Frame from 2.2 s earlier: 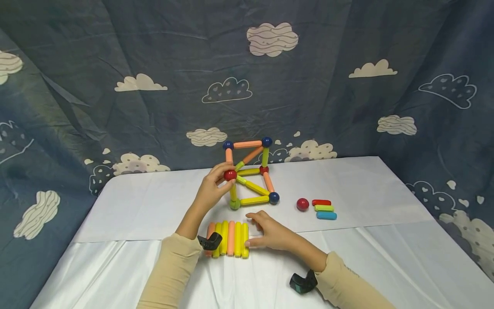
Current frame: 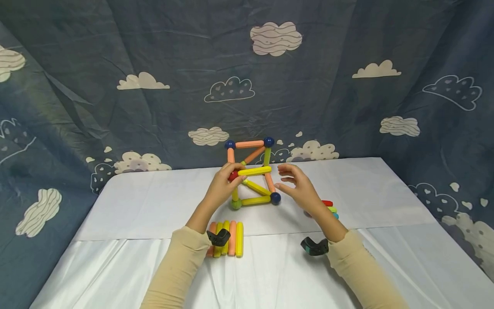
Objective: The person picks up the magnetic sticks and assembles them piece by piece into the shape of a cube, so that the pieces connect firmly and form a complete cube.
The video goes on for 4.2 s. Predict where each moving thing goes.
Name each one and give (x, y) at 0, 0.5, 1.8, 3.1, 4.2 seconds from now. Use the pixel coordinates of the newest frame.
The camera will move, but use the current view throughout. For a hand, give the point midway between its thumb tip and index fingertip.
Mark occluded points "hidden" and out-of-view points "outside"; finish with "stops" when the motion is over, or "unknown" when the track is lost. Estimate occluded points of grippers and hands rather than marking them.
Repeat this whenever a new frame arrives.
red magnetic ball: hidden (312, 208) (283, 169) (278, 173) (278, 173)
long yellow magnetic stick: (239, 239) (239, 239) (239, 239) (239, 239) (275, 192)
right hand: (283, 175) (313, 203) (289, 168) (249, 233) (279, 186)

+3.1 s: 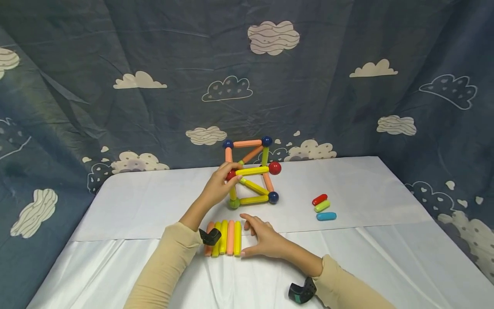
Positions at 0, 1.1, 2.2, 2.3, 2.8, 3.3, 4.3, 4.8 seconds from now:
long yellow magnetic stick: (238, 239) (273, 191) stops
long peach magnetic stick: (209, 238) (209, 238) (209, 238) (209, 238) (209, 238) (209, 239) (219, 216) (225, 207)
short blue magnetic stick: (326, 216) (326, 216) (326, 216) (326, 216) (326, 216) (326, 216) (277, 207) (262, 200)
left hand: (250, 172) (249, 172) (248, 173) (248, 173) (232, 176) (220, 224) (227, 208) (232, 203)
right hand: (247, 232) (277, 185) (278, 192) (278, 194) (295, 195) (327, 213) (283, 206) (269, 201)

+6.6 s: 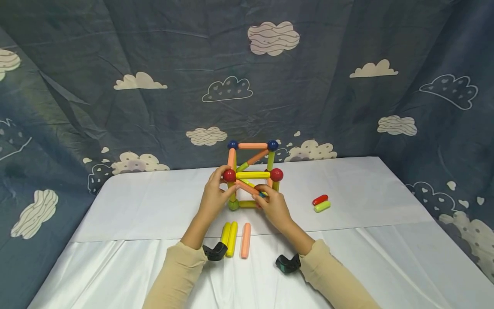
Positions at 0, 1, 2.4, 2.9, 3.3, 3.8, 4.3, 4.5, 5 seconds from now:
long yellow magnetic stick: (253, 175) (253, 175) (240, 166) (237, 166) (232, 159) stops
red magnetic ball: (276, 175) (276, 176) (254, 179) (250, 180) (235, 176) (230, 176) stops
long yellow magnetic stick: (276, 186) (274, 193) (254, 196) (252, 197) (236, 193) (233, 193) stops
long peach magnetic stick: (247, 188) (248, 187) (240, 180) hidden hidden hidden hidden hidden hidden
short blue magnetic stick: (262, 197) (264, 198) (247, 195) (243, 189) hidden hidden hidden hidden hidden
left hand: (242, 176) (243, 175) (245, 162) (259, 178) (244, 174) stops
right hand: (260, 192) (282, 179) (290, 158) (287, 163) (283, 171) (283, 174) (284, 182) (270, 202) (254, 238)

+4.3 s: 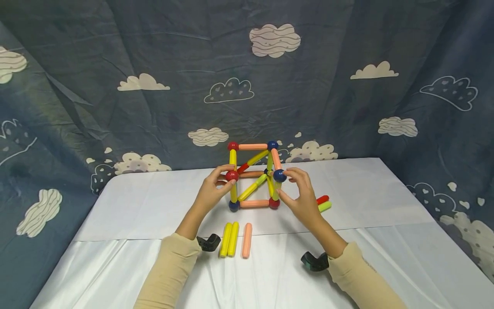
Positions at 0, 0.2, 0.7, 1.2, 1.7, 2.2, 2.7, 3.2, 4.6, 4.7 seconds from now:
long peach magnetic stick: (247, 240) (247, 240) (246, 243) (250, 219) (256, 175) stops
long yellow magnetic stick: (226, 239) (226, 239) (226, 239) (226, 239) (226, 239) (226, 239) (226, 239) (226, 239) (227, 211) (228, 207)
short lime green magnetic stick: (325, 206) (325, 206) (325, 206) (325, 206) (325, 206) (325, 206) (325, 206) (325, 206) (280, 203) (274, 202)
left hand: (242, 174) (242, 174) (242, 174) (242, 174) (242, 174) (242, 174) (238, 176) (234, 215) (232, 205) (234, 203)
right hand: (285, 182) (272, 202) (255, 238) (261, 219) (269, 177) (267, 177) (274, 177) (314, 193) (285, 204) (279, 203)

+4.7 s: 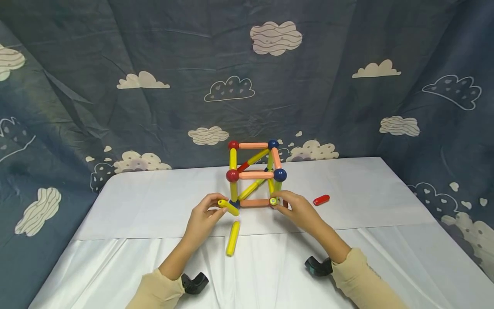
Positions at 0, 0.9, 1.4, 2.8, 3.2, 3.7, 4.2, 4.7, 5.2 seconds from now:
long yellow magnetic stick: (228, 207) (252, 196) (252, 195) (249, 187) stops
long yellow magnetic stick: (233, 239) (233, 239) (233, 239) (233, 239) (233, 239) (231, 240) (231, 215) (228, 174) (239, 149)
short red magnetic stick: (321, 200) (321, 200) (321, 200) (321, 200) (321, 200) (324, 204) (307, 181) (274, 157) (269, 159)
left hand: (234, 203) (253, 193) (250, 188) (237, 187) (245, 221) (247, 229) (241, 203) (233, 165) (241, 141)
right hand: (279, 203) (266, 198) (263, 197) (278, 199) (306, 200) (326, 204) (311, 177) (277, 153) (273, 156)

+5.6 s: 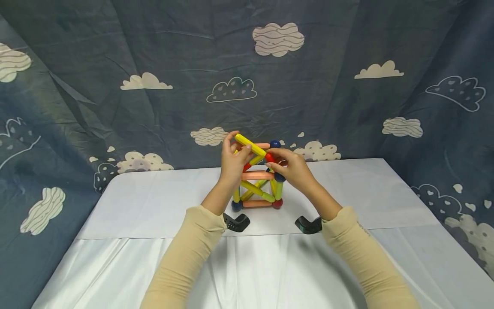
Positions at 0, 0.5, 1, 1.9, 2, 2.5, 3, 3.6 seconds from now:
left hand: (252, 137) (253, 136) (258, 146) (253, 135) (252, 136) (246, 144) (246, 151) (247, 153)
right hand: (273, 158) (274, 158) (274, 155) (267, 150) (266, 149) (259, 149) (258, 154) (259, 157)

